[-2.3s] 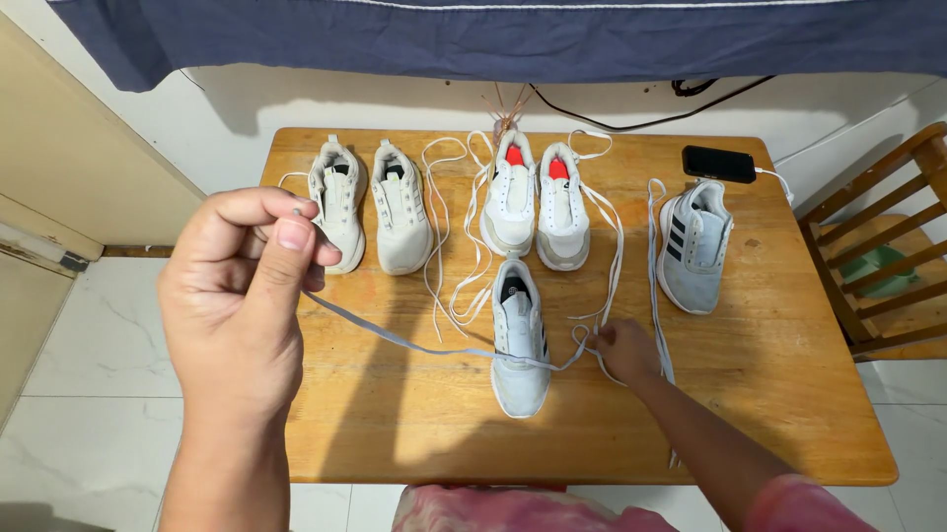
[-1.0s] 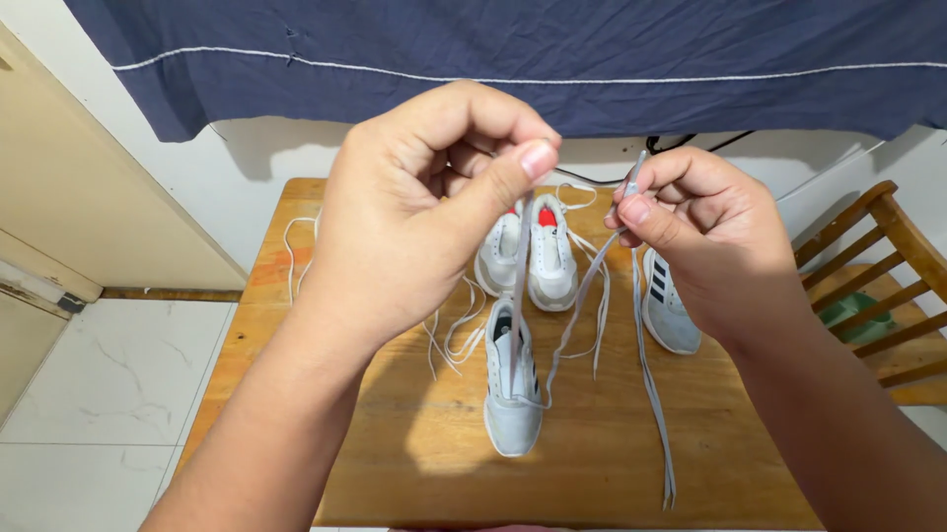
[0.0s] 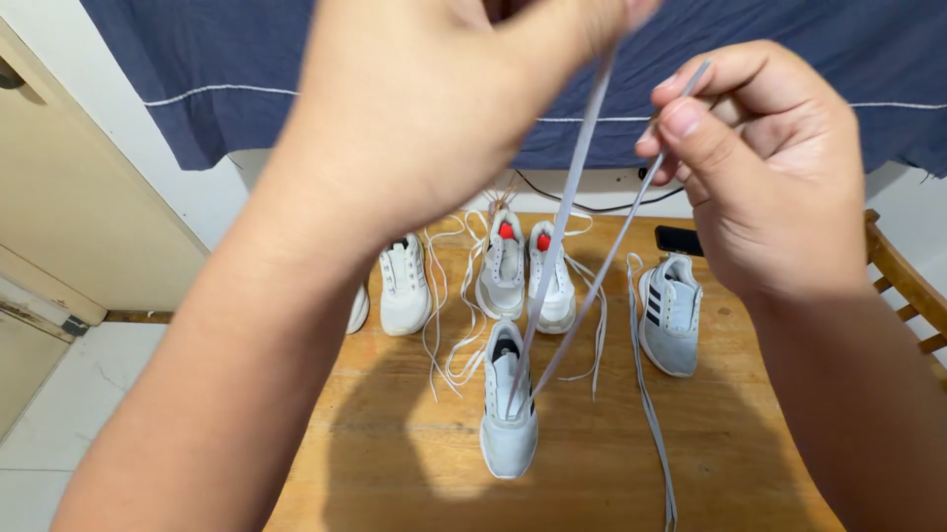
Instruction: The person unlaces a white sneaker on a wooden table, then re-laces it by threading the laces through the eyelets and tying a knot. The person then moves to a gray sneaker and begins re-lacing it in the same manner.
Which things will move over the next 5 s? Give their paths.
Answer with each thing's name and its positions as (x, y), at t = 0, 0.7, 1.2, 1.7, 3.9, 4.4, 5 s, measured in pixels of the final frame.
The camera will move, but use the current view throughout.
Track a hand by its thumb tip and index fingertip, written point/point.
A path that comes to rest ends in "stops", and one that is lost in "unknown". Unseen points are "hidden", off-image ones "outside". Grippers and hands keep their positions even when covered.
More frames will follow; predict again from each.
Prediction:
pale gray flat shoelace: (539, 313) (574, 276) (584, 257) (579, 261) (554, 325) (554, 355) (554, 397)
left hand: (591, 25)/(564, 44) (700, 12)/(669, 32) unknown
right hand: (677, 109)/(681, 103) (653, 71)/(658, 67) (721, 43)/(722, 40) (698, 54)/(695, 68) unknown

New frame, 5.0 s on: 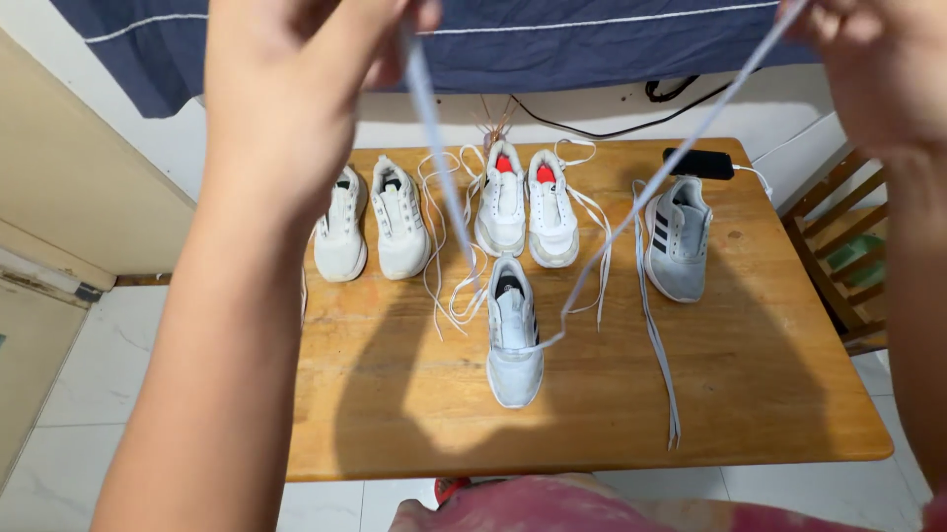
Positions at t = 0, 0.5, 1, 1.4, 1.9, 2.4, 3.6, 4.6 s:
pale gray flat shoelace: (550, 341) (511, 351) (513, 361) (515, 361) (516, 359) (469, 356) (495, 317) (521, 362)
left hand: outside/(407, 23) (404, 274)/(413, 280) (428, 344)/(428, 349) (432, 345)/(431, 345) (412, 345)/(396, 323) (556, 328)/(552, 303) (237, 207)/(248, 216) (521, 356)/(517, 360)
right hand: (770, 19)/(768, 41) (675, 250)/(668, 253) (598, 340)/(594, 340) (590, 348)/(590, 347) (589, 348)/(589, 347) (572, 325)/(566, 322) (547, 353)/(547, 342) (531, 372)/(543, 359)

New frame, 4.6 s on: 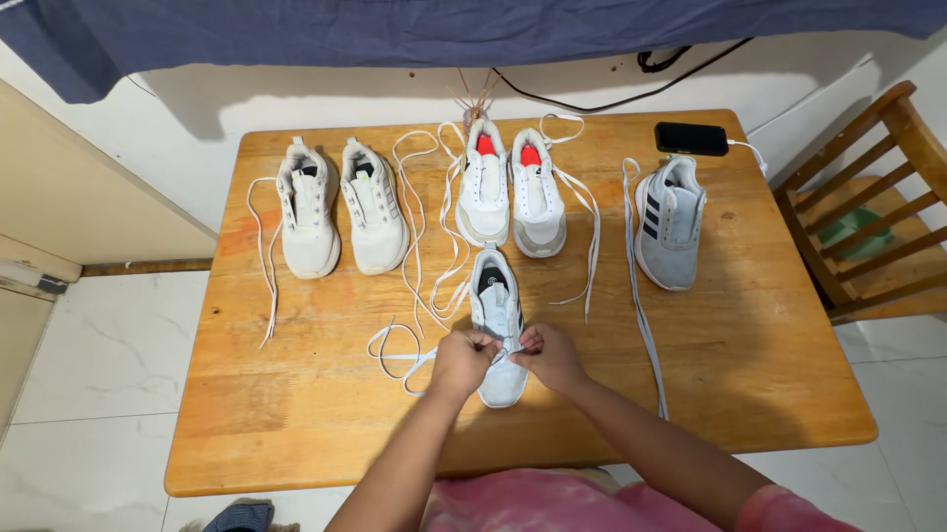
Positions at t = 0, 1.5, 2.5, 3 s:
pale gray flat shoelace: (500, 350) (436, 349) (455, 352) (424, 357)
left hand: (499, 346)/(495, 350) (491, 344)/(489, 343) (484, 376)/(485, 373) (486, 351)/(488, 349)
right hand: (511, 359)/(523, 344) (505, 351)/(521, 344) (508, 334)/(514, 336) (511, 331)/(515, 336)

